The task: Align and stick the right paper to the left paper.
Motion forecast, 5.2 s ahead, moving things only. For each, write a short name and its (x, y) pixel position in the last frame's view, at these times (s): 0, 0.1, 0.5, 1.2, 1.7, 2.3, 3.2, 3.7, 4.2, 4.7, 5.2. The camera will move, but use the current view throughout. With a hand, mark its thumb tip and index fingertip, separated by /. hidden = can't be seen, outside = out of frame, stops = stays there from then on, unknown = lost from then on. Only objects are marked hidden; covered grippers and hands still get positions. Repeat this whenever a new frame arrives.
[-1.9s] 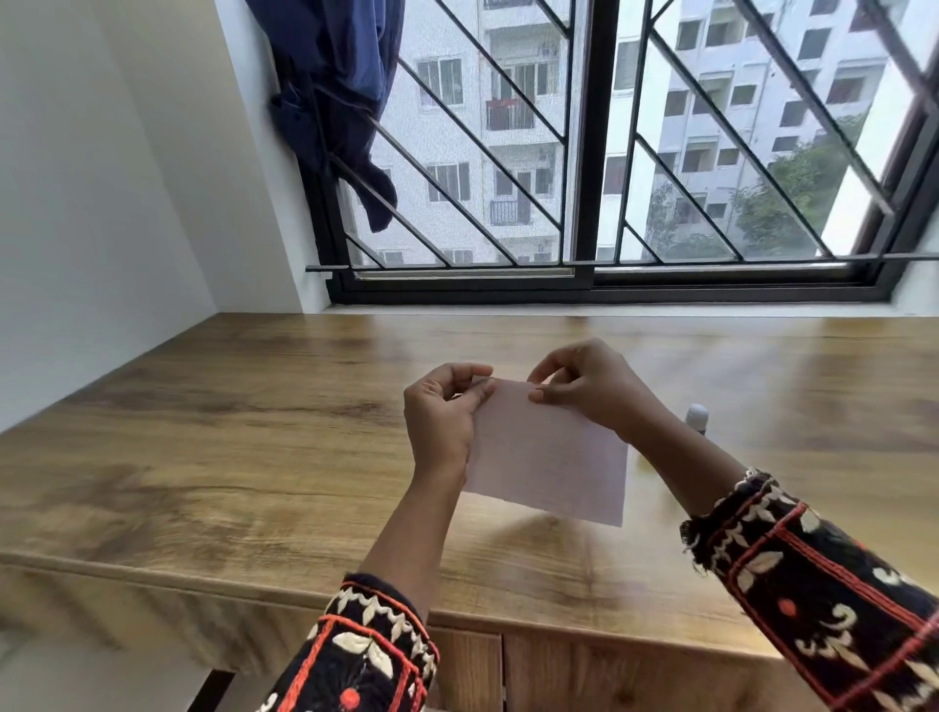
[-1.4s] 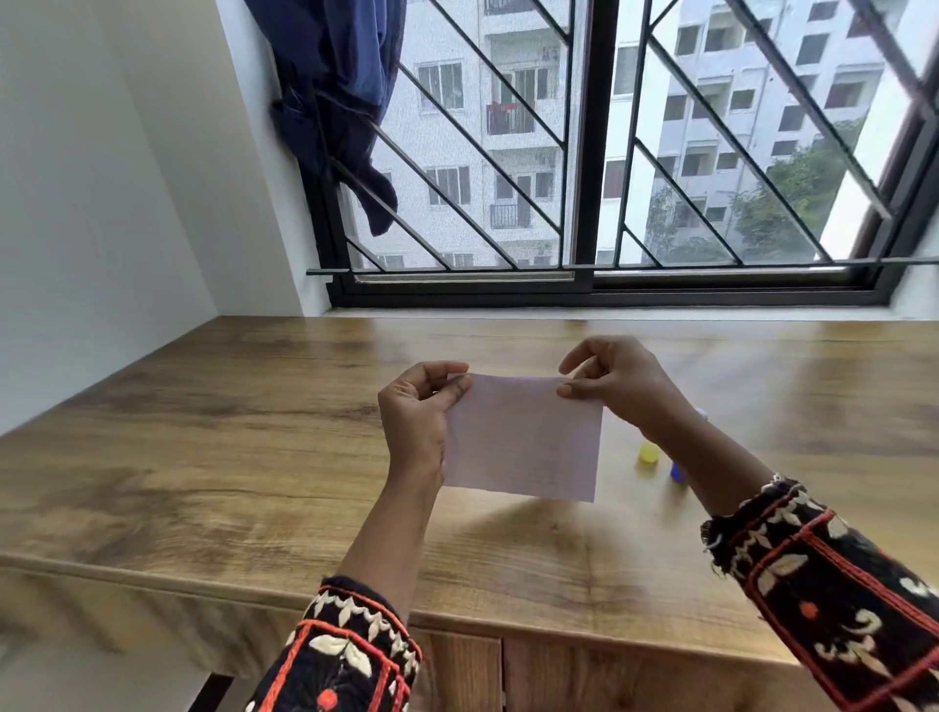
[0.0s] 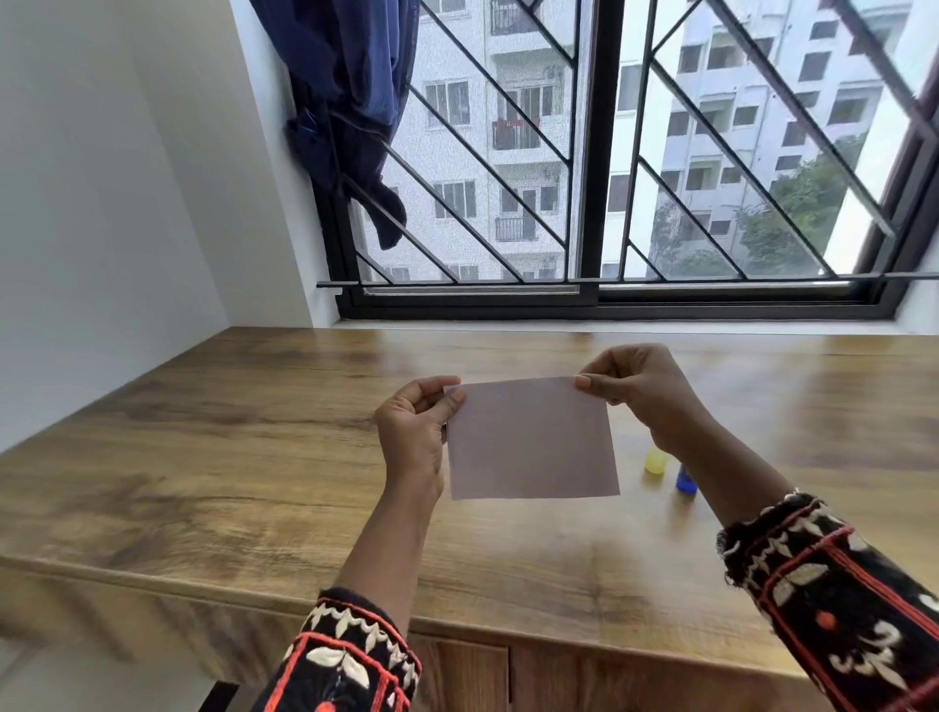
white glued paper sheets: (531, 439) (532, 438) (534, 438) (543, 439) (539, 419) (519, 400) (520, 423) (527, 427) (512, 399) (536, 392) (555, 399)
left hand: (465, 392)/(459, 381) (463, 394)/(459, 385) (492, 382)/(493, 374) (496, 367)/(492, 363) (484, 358)/(484, 355) (454, 346)/(450, 341) (540, 359)/(549, 354) (530, 352)/(539, 356) (493, 323)/(503, 327) (515, 322)/(499, 299) (554, 328)/(563, 328)
right hand: (572, 384)/(583, 384) (573, 385)/(583, 384) (497, 384)/(498, 368) (494, 377)/(495, 369) (528, 380)/(528, 369) (575, 373)/(576, 365) (544, 368)/(549, 365) (538, 368)/(546, 366) (580, 383)/(581, 377) (582, 346)/(583, 343) (566, 334)/(566, 334)

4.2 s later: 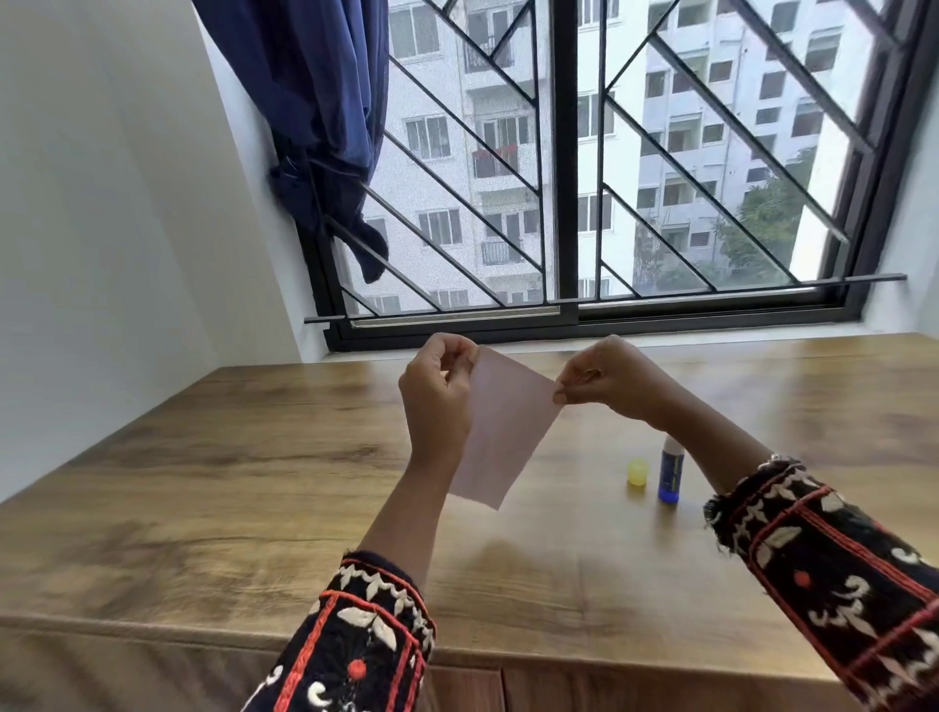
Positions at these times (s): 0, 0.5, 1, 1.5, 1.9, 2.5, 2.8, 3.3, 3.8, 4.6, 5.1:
white glued paper sheets: (491, 423) (513, 415) (532, 420) (533, 406) (509, 397) (521, 438) (525, 440) (513, 434) (519, 444) (520, 468) (516, 483)
left hand: (468, 352)/(477, 355) (488, 349)/(472, 329) (525, 353)/(533, 352) (505, 334)/(512, 338) (461, 330)/(467, 334) (537, 374)/(535, 353) (534, 379)/(542, 377) (491, 353)/(497, 355) (455, 366)/(461, 372) (474, 463)/(475, 445) (475, 477)/(477, 458)
right hand: (555, 403)/(557, 397) (554, 368)/(555, 365) (537, 358)/(538, 357) (553, 389)/(562, 391) (576, 399)/(575, 393) (547, 385)/(551, 384) (542, 392)/(544, 388) (564, 409)/(567, 407) (557, 395)/(558, 426) (549, 469)/(558, 460) (532, 487)/(553, 467)

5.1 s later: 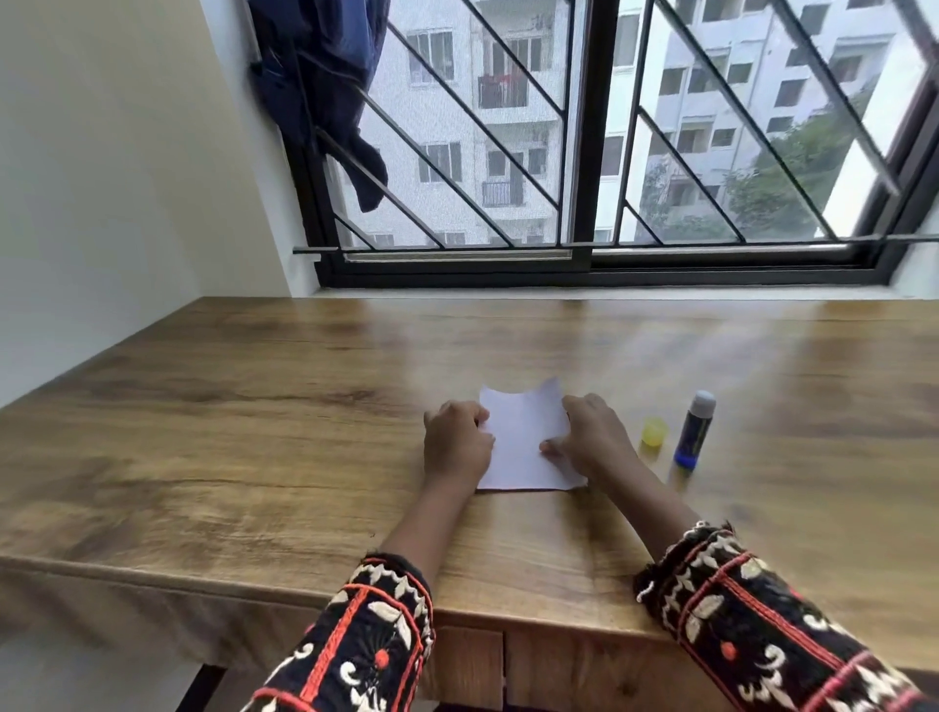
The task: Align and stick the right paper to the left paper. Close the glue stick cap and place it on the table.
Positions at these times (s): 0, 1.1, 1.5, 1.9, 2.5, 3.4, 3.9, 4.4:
blue glue stick: (694, 430) (694, 430) (694, 430) (731, 439) (767, 394) (701, 379) (692, 370) (686, 380)
left hand: (480, 430)/(482, 409) (579, 414)/(545, 370) (675, 425)/(633, 385) (717, 428)/(702, 417) (728, 381)/(736, 374) (676, 360)/(678, 349) (662, 360)/(672, 344) (659, 370)/(673, 348)
right hand: (541, 444)/(564, 423) (592, 433)/(601, 366) (716, 404)/(720, 358) (746, 412)/(735, 384) (723, 398)/(694, 418) (677, 395)/(649, 381) (660, 401)/(629, 395) (658, 386)/(626, 407)

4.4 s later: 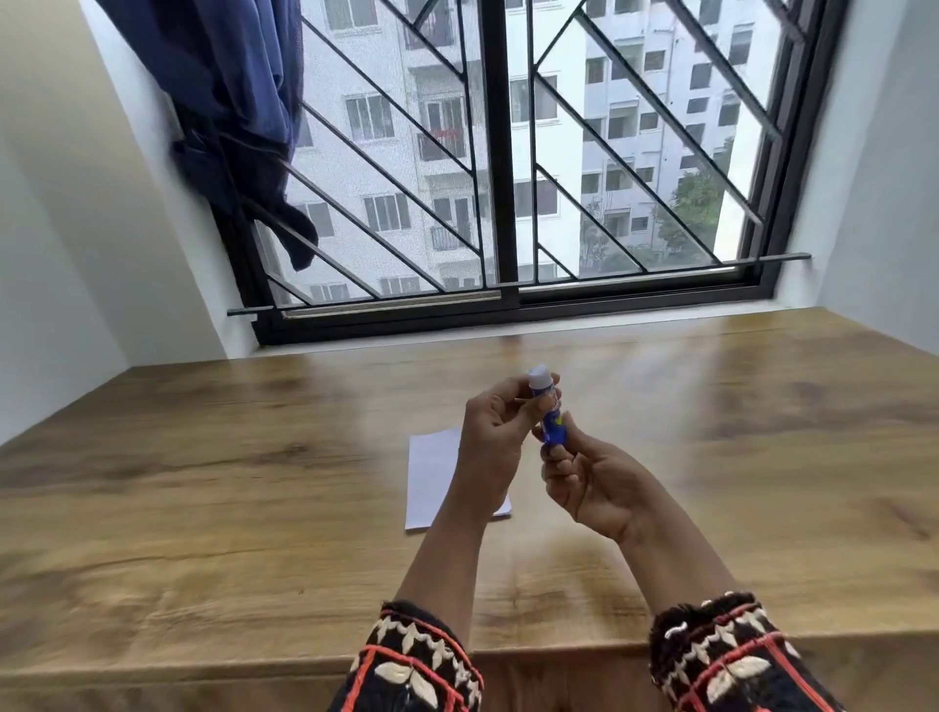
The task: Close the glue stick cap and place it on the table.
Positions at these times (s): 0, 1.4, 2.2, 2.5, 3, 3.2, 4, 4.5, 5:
blue glue stick: (549, 407) (540, 421) (551, 436) (537, 431) (495, 426) (482, 434) (492, 450) (460, 395) (451, 274)
yellow glue stick cap: (567, 464) (567, 464) (567, 464) (567, 464) (567, 464) (567, 464) (565, 451) (511, 355) (475, 277)
left hand: (548, 398)/(558, 377) (548, 409)/(555, 389) (555, 423)/(564, 399) (549, 421)/(540, 407) (518, 410)/(503, 404) (505, 415)/(498, 408) (507, 429)/(509, 425) (492, 391)/(490, 383) (489, 321)/(485, 314)
right hand: (557, 411)/(530, 434) (558, 407)/(526, 435) (551, 418)/(532, 445) (547, 440)/(524, 430) (570, 440)/(565, 421) (593, 412)/(582, 396) (567, 455)/(559, 444) (516, 367)/(503, 348) (488, 296)/(472, 287)

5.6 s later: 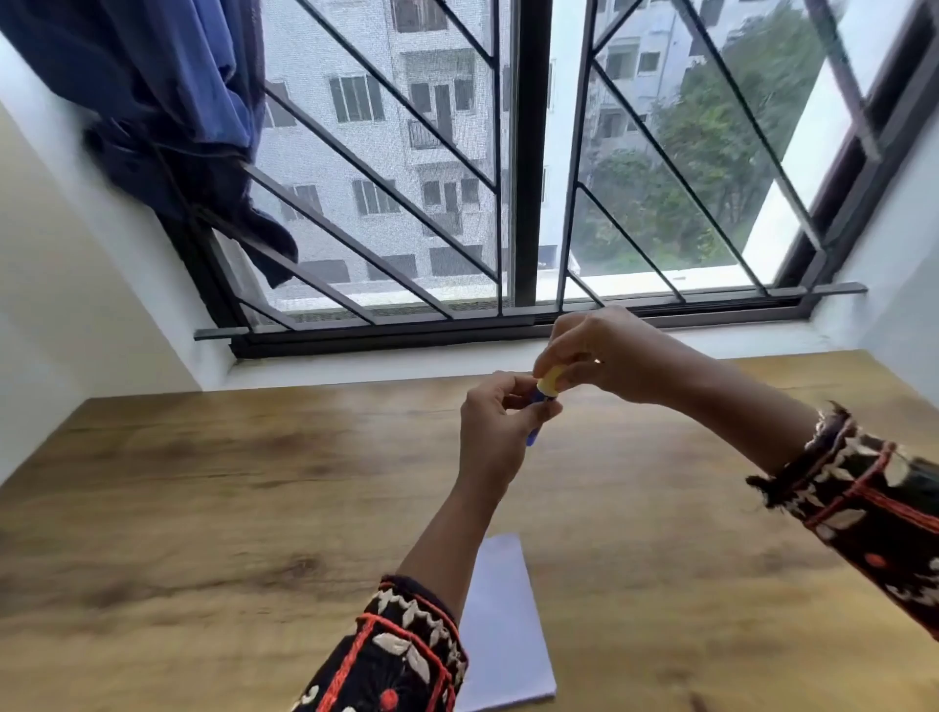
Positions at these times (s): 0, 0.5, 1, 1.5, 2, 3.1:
blue glue stick: (538, 411) (560, 404) (560, 386) (558, 399) (546, 408) (580, 564)
yellow glue stick cap: (552, 380) (570, 372) (578, 355) (571, 356) (541, 365) (568, 528)
left hand: (559, 404)/(552, 394) (582, 394)/(570, 383) (581, 386)/(571, 372) (579, 391)/(566, 386) (558, 393)/(543, 390) (504, 469)/(469, 434)
right hand: (548, 384)/(529, 373) (541, 349)/(584, 358) (567, 363)/(558, 346) (549, 359)/(572, 363) (542, 425)/(537, 380) (562, 578)/(589, 544)

